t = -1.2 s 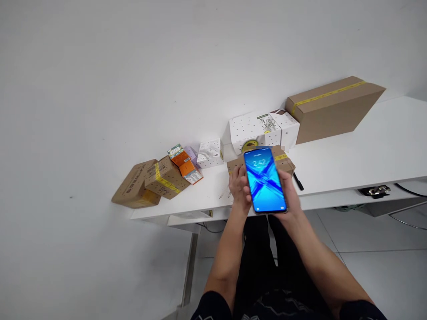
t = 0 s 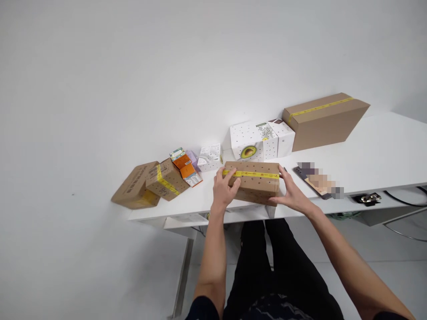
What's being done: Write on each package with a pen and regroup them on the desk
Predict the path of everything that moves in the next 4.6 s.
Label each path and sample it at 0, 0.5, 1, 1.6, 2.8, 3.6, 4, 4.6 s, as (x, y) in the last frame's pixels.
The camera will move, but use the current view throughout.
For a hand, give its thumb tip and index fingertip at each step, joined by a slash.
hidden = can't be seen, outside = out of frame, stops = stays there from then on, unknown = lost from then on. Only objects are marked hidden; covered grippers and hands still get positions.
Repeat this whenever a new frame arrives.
dotted brown cardboard box with yellow tape: (252, 181) (265, 183) (280, 110) (279, 116) stops
small white Super Meal avocado box: (209, 157) (209, 157) (209, 157) (210, 155) (232, 182) (241, 177) (241, 177) (246, 177)
left hand: (237, 179)/(235, 170) (215, 180)/(215, 173) (230, 192)/(231, 188) (220, 164)/(207, 156) (225, 190)/(226, 192) (235, 197)/(227, 184) (238, 195)/(231, 182) (241, 194)/(228, 178)
right hand: (270, 199)/(278, 165) (285, 199)/(305, 163) (271, 126)/(306, 99) (255, 186)/(254, 183) (246, 184)/(245, 183) (259, 192)/(258, 180) (259, 192)/(257, 180) (258, 189)/(257, 178)

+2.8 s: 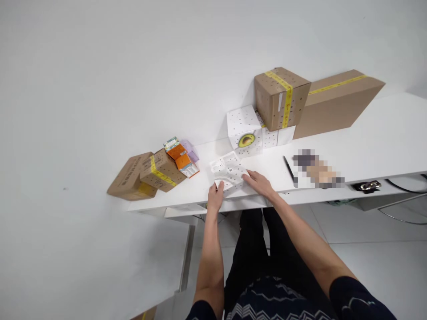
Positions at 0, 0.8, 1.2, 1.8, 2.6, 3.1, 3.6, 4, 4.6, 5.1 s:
black pen: (290, 170) (290, 170) (290, 170) (290, 170) (290, 170) (290, 170) (290, 170) (287, 165) (288, 162) (265, 160)
small white Super Meal avocado box: (229, 172) (237, 167) (237, 168) (243, 168) (238, 171) (249, 173) (247, 174) (251, 174) stops
left hand: (221, 181)/(223, 182) (232, 188)/(224, 175) (235, 186)/(228, 173) (238, 185)/(224, 168) (239, 189)/(222, 175) (265, 195)/(260, 182) (258, 192)/(261, 181) (260, 191)/(261, 180) (268, 191)/(268, 180) (266, 190)/(268, 180)
right hand: (244, 175)/(242, 173) (257, 183)/(256, 170) (257, 183)/(255, 170) (255, 179)/(255, 168) (258, 175)/(256, 172) (271, 167)/(263, 164) (267, 169)/(261, 166) (281, 166)/(283, 161) (287, 159)/(284, 155) (252, 156)/(249, 157)

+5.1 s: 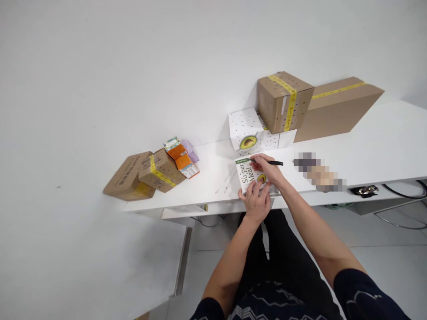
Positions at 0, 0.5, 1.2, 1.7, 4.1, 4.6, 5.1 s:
smartphone with picture on its back: (318, 173) (318, 173) (318, 173) (318, 173) (247, 180) (246, 180) (276, 172)
black pen: (268, 162) (263, 163) (268, 162) (277, 170) stops
right hand: (255, 158)/(251, 159) (250, 164)/(250, 166) (253, 160)/(253, 163) (279, 171)/(273, 163) (254, 174)/(237, 171) (254, 173)/(238, 171) (287, 166)/(266, 162)

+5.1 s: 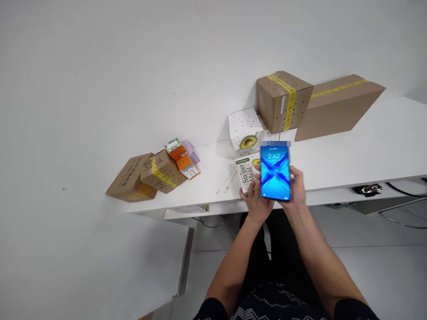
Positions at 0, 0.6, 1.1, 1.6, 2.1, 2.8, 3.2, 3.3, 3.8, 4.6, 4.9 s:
smartphone with picture on its back: (276, 172) (309, 170) (312, 173) stops
small white Super Meal avocado box: (253, 175) (253, 175) (233, 181) (227, 119) (240, 115) stops
small orange box with floral front: (188, 167) (188, 167) (188, 167) (188, 167) (188, 167) (188, 163) (237, 180) (242, 180) (243, 177) (246, 174) (238, 173)
left hand: (269, 192)/(265, 181) (258, 198)/(255, 187) (232, 201)/(228, 189) (239, 141)/(232, 126) (206, 154)/(195, 149) (198, 163)/(186, 162) (237, 189)/(230, 178) (244, 192)/(237, 179) (243, 183)/(232, 170) (239, 172)/(235, 166) (238, 167)/(229, 162)
right hand: (286, 166)/(266, 162) (302, 173)/(308, 164) (291, 169)/(288, 167) (288, 173)/(285, 173) (288, 173)/(286, 172) (289, 172)/(286, 172) (286, 172)/(284, 171) (285, 173)/(283, 169) (276, 174)/(270, 175) (271, 171)/(268, 170) (273, 170)/(274, 170)

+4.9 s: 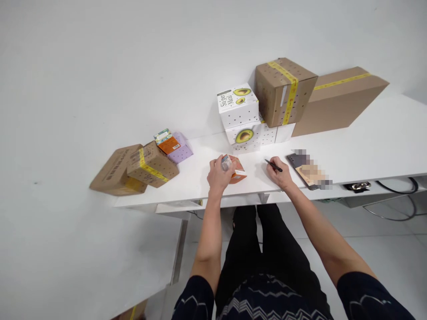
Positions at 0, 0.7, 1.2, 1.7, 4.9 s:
black pen: (273, 165) (278, 161) (283, 159) (283, 158) (264, 165)
small orange box with floral front: (233, 169) (238, 168) (241, 168) (241, 169) hidden
right hand: (269, 166)/(270, 166) (272, 161)/(271, 160) (273, 160)/(275, 159) (275, 156)/(274, 158) (295, 171)/(307, 164)

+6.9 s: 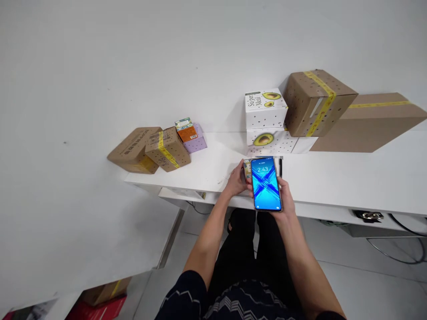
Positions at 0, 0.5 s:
smartphone with picture on its back: (266, 184) (324, 180)
right hand: (275, 176)/(258, 173) (314, 182)/(324, 176)

